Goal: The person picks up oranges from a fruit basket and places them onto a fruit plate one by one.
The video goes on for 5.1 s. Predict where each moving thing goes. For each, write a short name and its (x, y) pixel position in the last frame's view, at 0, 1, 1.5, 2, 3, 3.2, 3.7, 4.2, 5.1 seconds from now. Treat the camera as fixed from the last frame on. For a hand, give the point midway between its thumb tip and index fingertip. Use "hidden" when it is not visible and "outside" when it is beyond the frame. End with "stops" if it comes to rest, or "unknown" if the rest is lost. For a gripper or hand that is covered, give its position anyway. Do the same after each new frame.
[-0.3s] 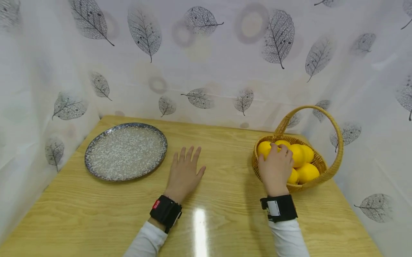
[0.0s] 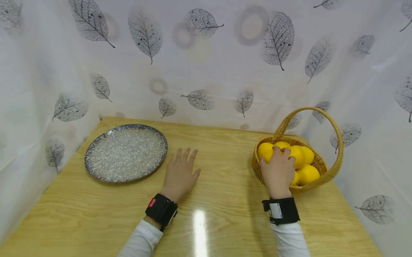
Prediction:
round speckled gray plate: (126, 153) (126, 153) (129, 153) (128, 154) (158, 160) (164, 162) (178, 166) (188, 170) (199, 174)
left hand: (198, 160) (104, 134) (94, 143) (92, 142) (124, 147) (132, 149) (147, 153) (158, 156) (167, 159)
right hand: (270, 153) (269, 153) (269, 153) (269, 154) (269, 155) (269, 155) (268, 156) (265, 157) (263, 159)

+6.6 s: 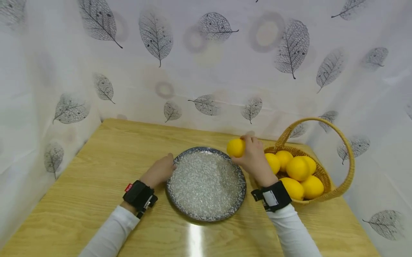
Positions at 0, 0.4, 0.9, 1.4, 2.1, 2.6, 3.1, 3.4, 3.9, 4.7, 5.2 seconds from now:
yellow-orange fruit: (236, 148) (204, 149) (198, 151) (197, 153) (198, 154) (197, 155) (197, 158) stops
right hand: (236, 149) (205, 150) (198, 152) (198, 153) (197, 154) (197, 155) (195, 157) (195, 157) (202, 155) (249, 152) (279, 152)

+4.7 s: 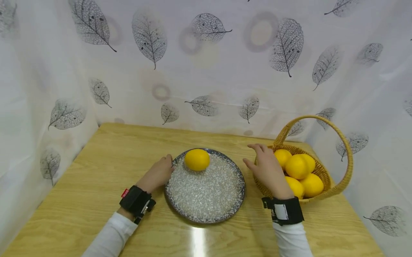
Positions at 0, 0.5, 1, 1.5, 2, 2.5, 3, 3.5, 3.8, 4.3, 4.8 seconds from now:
yellow-orange fruit: (296, 166) (295, 165) (295, 163) (293, 165) (293, 165) (293, 165) (293, 164) (293, 162) (292, 159) (285, 153) (273, 146)
right hand: (247, 152) (276, 151) (293, 156) (293, 161) (292, 162) (292, 162) (292, 161) (292, 158) (291, 155) (285, 150) (272, 143)

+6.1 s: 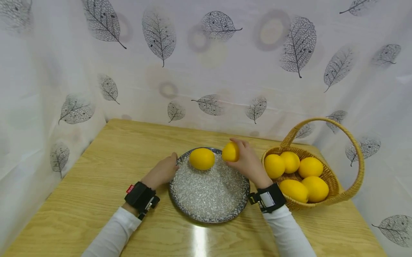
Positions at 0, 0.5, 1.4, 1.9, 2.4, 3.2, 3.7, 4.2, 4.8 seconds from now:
yellow-orange fruit: (231, 152) (226, 156) stops
right hand: (229, 150) (223, 155) stops

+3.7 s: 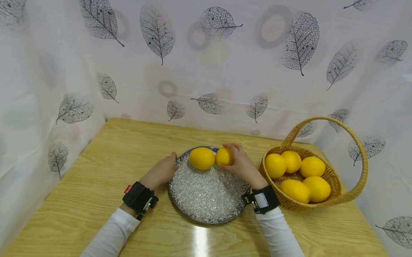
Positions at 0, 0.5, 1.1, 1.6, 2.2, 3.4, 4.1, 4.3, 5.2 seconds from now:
right hand: (222, 156) (222, 156) (232, 153) (259, 150) (268, 161) (269, 169) (270, 170) (270, 170) (274, 162)

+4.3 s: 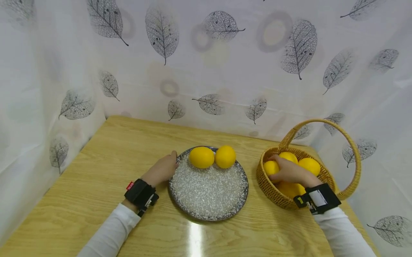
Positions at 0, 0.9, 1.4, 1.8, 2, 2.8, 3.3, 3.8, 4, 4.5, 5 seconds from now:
yellow-orange fruit: (272, 168) (274, 163) (267, 156) (247, 156) (238, 156) (209, 156) (197, 158) (189, 164) (188, 165) (186, 169) (186, 169)
right hand: (268, 169) (272, 162) (267, 155) (246, 155) (238, 155) (208, 157) (195, 159) (187, 165) (186, 167) (185, 170) (187, 172)

